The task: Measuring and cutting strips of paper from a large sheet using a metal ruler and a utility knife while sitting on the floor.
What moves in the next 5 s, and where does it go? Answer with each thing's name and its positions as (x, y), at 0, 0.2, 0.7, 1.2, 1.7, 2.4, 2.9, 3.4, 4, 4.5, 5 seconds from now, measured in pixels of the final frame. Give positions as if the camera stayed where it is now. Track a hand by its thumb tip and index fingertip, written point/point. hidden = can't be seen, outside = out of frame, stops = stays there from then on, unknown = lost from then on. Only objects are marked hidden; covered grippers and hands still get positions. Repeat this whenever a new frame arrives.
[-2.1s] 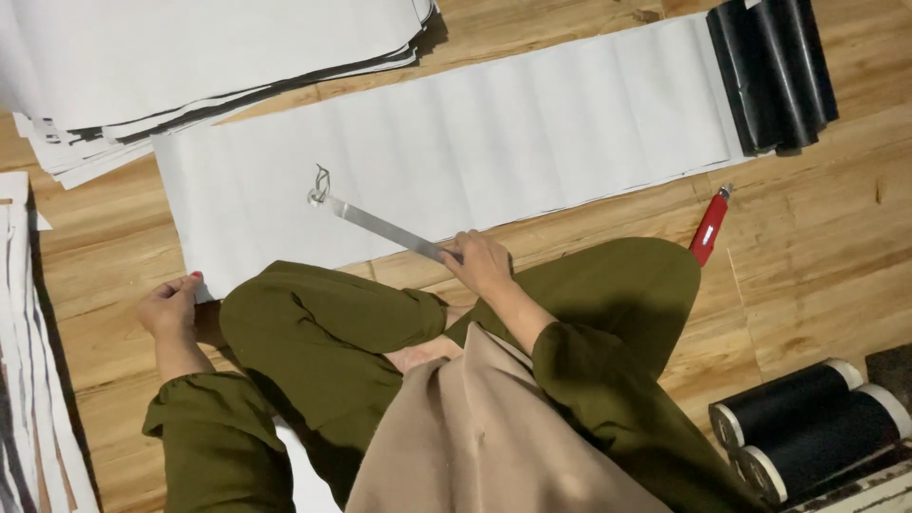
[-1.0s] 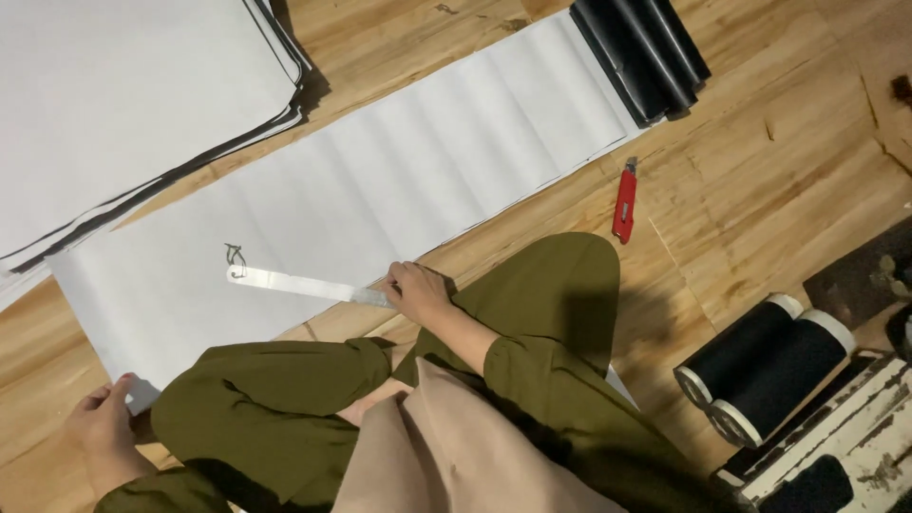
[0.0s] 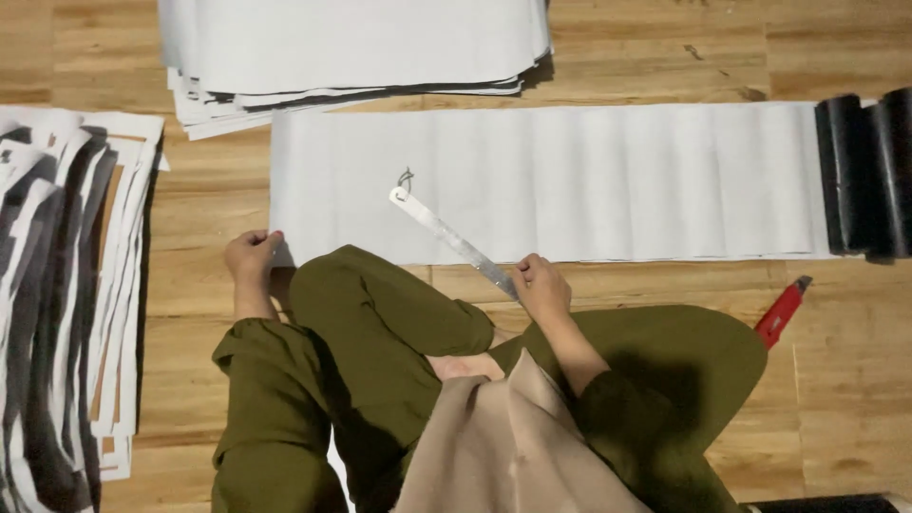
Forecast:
metal ruler with string loop: (456, 244) (459, 244) (455, 243) (450, 238) (469, 251) (469, 251) (469, 251) (469, 251) (485, 232) stops
long white paper strip with black rolled end: (584, 182) (586, 185) (579, 184) (559, 179) (566, 179) (574, 183) (592, 177) (628, 179) (625, 184) (616, 173) (615, 173)
left hand: (277, 234)/(267, 235) (279, 233)/(271, 234) (270, 238)/(264, 236) (268, 230)/(249, 232) (316, 200)/(287, 195) (271, 208)/(246, 211) (268, 211)/(264, 225) (291, 210)/(283, 223) (313, 203)/(306, 201) (318, 202)/(316, 200) (308, 206)/(307, 194)
right hand: (513, 271)/(521, 271) (514, 273)/(522, 272) (515, 274)/(521, 275) (516, 271)/(518, 273) (558, 243)/(564, 237) (729, 219)/(742, 206) (835, 196)/(888, 175) (875, 203)/outside (519, 283)/(539, 266) (518, 276)/(534, 264) (519, 273)/(530, 260)

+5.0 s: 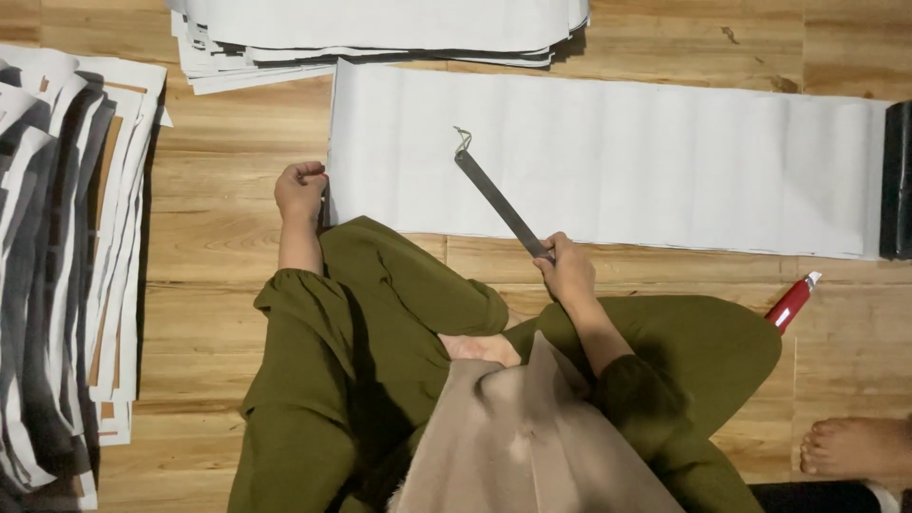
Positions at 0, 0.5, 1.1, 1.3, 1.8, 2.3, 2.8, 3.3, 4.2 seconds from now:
metal ruler with string loop: (506, 211) (501, 209) (468, 124) (419, 151) (457, 196) (448, 219) (442, 215) stops
long white paper strip with black rolled end: (641, 164) (635, 161) (633, 155) (629, 153) (623, 156) (639, 162) (629, 159) (646, 167) (646, 167)
left hand: (318, 180)/(317, 167) (336, 169)/(329, 169) (331, 166)/(326, 167) (332, 167)/(327, 167) (330, 173)/(330, 170) (332, 168)/(328, 168) (326, 167)/(317, 168) (476, 248)/(466, 247) (511, 291)/(500, 288)
right hand: (536, 262)/(547, 249) (533, 256)/(545, 252) (484, 167)/(481, 163) (428, 177)/(429, 173) (487, 182)/(488, 187) (490, 210)/(488, 196) (580, 243)/(588, 228) (564, 245)/(565, 245) (536, 303)/(545, 303)

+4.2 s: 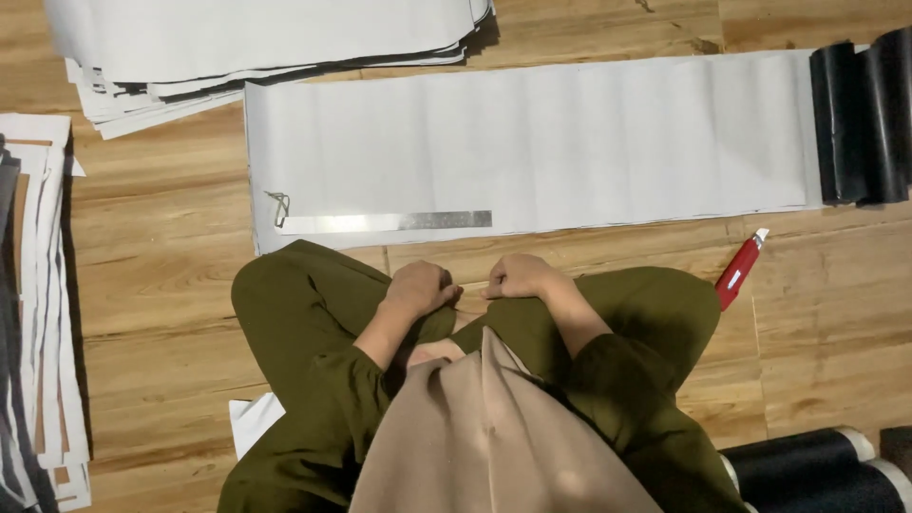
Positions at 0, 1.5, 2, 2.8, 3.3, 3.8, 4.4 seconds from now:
metal ruler with string loop: (383, 222) (383, 222) (383, 222) (383, 222) (390, 226) (370, 202) (426, 191)
long white paper strip with black rolled end: (570, 147) (570, 147) (570, 147) (570, 147) (568, 146) (550, 148) (549, 147)
left hand: (455, 289)/(447, 287) (188, 186)/(180, 176) (79, 250)/outside (229, 196)/(216, 196) (260, 206)/(251, 204) (256, 213)/(252, 206) (260, 205)/(253, 204)
right hand: (483, 297)/(494, 296) (663, 179)/(703, 148) (830, 285)/outside (739, 261)/(747, 243) (435, 234)/(436, 214) (425, 231)/(430, 223) (457, 233)/(462, 228)

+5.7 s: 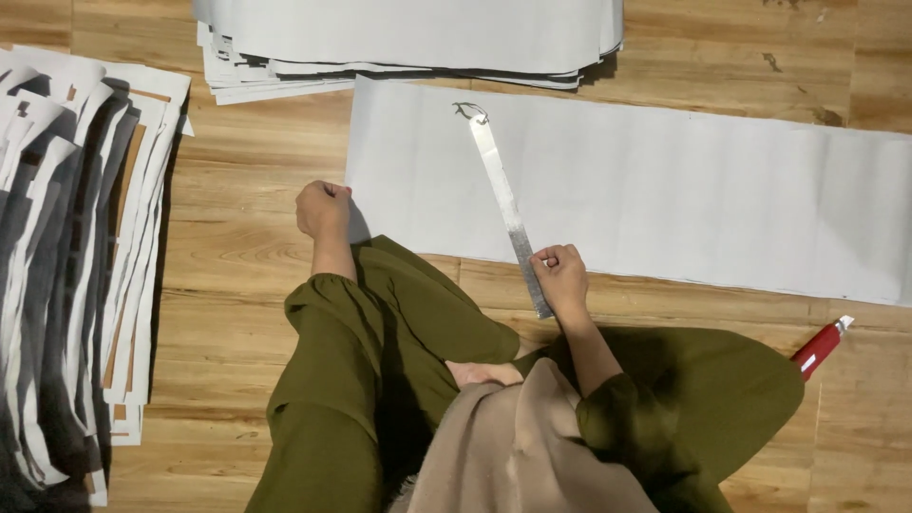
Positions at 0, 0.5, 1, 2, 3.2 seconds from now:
metal ruler with string loop: (510, 215) (511, 214) (515, 217) (426, 212) (456, 206)
right hand: (532, 262)/(538, 261) (535, 254)/(540, 252) (529, 232)/(549, 225) (491, 255)/(497, 249) (524, 233)/(526, 229)

